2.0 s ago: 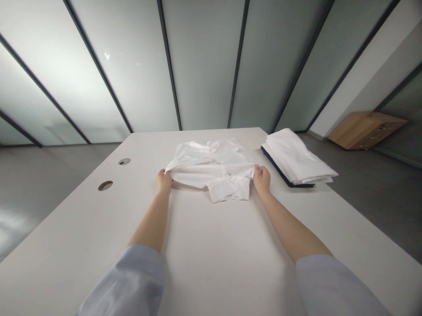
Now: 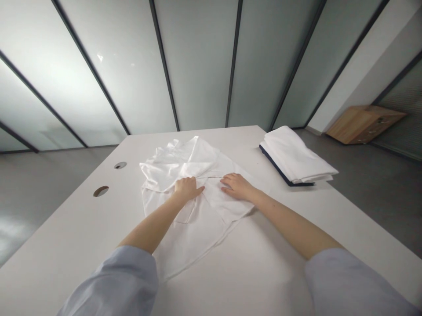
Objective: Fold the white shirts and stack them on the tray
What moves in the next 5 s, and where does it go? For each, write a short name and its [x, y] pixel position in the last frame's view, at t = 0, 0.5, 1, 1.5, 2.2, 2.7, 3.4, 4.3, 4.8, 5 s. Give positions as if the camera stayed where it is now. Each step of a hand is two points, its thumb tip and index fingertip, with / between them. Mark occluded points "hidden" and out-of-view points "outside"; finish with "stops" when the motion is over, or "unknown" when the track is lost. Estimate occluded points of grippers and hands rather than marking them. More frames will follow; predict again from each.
white long-sleeved shirt: [196, 186] [203, 178] [205, 181] [205, 182] [205, 182] [206, 187] [206, 180] [204, 184] [209, 184] [210, 184]
left hand: [203, 186]/[193, 182] [205, 182]/[199, 172] [203, 185]/[200, 171] unknown
right hand: [222, 188]/[221, 184] [223, 185]/[226, 180] [235, 176]/[230, 174] [221, 179]/[217, 176] [223, 189]/[228, 177] [229, 192]/[231, 181] [207, 212]/[207, 194] [211, 196]/[209, 176] [265, 153]/[258, 153] [244, 168]/[240, 167]

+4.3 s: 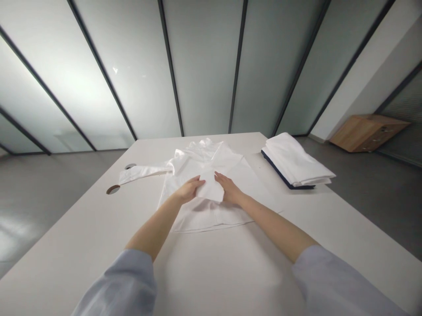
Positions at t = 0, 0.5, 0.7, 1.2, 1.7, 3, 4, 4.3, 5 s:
white long-sleeved shirt: [208, 184] [213, 186] [213, 186] [211, 196] [209, 214] [213, 223] [209, 216] stops
left hand: [205, 181]/[208, 179] [193, 186]/[189, 178] [195, 188]/[191, 179] [193, 195]/[186, 187] [198, 180]/[194, 174] [189, 177]/[184, 176] [165, 170]/[160, 168] [195, 181]/[191, 174] [199, 179]/[194, 178]
right hand: [215, 196]/[213, 178] [266, 157]/[259, 157] [246, 170]/[242, 170] [235, 187]/[237, 182] [220, 184]/[219, 178] [228, 177]/[231, 180] [240, 164]/[239, 162] [233, 171]/[232, 169] [230, 180]/[232, 173]

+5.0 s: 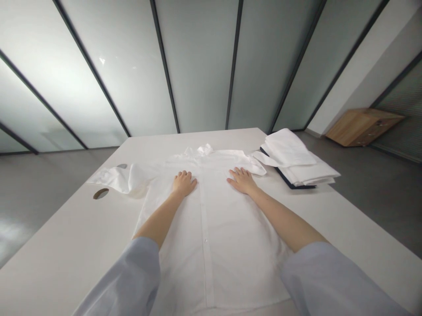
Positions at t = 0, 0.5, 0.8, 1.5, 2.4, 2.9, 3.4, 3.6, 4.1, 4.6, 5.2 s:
right hand: [228, 179]/[230, 171] [235, 177]/[236, 175] [235, 177]/[235, 175] [256, 167]/[253, 160] [280, 119]/[270, 114] [220, 195]/[213, 190] [240, 180]/[239, 166] [242, 177]/[243, 167] [243, 175]/[245, 166] [243, 175]/[244, 167] [237, 179]/[236, 173]

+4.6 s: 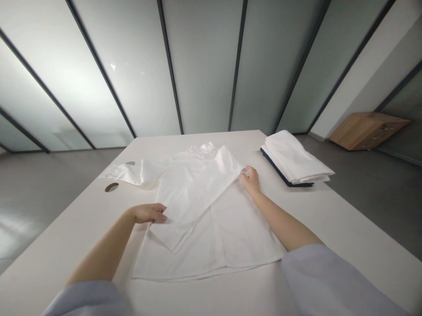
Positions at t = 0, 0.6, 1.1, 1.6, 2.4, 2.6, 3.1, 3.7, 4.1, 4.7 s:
left hand: [168, 217]/[168, 218] [189, 186]/[186, 176] [187, 184]/[184, 183] [187, 186]/[185, 185] [187, 186]/[185, 183] [187, 186]/[186, 181] [189, 185]/[186, 177] [191, 179]/[185, 170] [185, 177]/[183, 174] unknown
right hand: [244, 173]/[245, 166] [238, 178]/[237, 172] [240, 163]/[241, 164] [232, 155]/[234, 158] [237, 156]/[239, 156] [232, 160]/[235, 156] [231, 174]/[234, 167] [226, 178]/[230, 171] stops

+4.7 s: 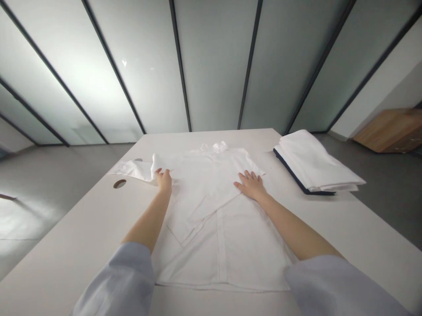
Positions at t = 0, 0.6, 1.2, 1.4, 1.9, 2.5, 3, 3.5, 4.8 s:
right hand: [235, 183]/[239, 174] [235, 183]/[239, 174] [238, 182]/[241, 175] [247, 176]/[247, 168] [243, 164]/[242, 162] [264, 188]/[259, 190] [262, 183]/[263, 185] [265, 195]/[262, 191] [249, 205]/[255, 203]

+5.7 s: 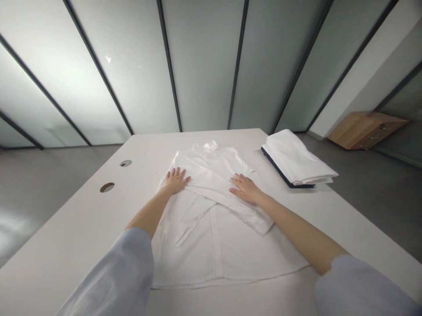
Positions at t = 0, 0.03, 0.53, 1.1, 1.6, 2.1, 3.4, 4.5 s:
white long-sleeved shirt: [215, 209] [215, 210] [213, 222] [212, 226] [212, 230] [212, 231] [209, 230] [211, 208]
left hand: [189, 178]/[185, 170] [189, 179]/[184, 171] [188, 182]/[182, 178] [190, 179]/[182, 169] [192, 174]/[189, 163] unknown
right hand: [231, 190]/[230, 181] [230, 190]/[230, 181] [231, 195]/[233, 192] [229, 180]/[233, 172] [226, 172]/[225, 168] [222, 164]/[220, 163] [211, 170]/[216, 163] [217, 188]/[220, 178]

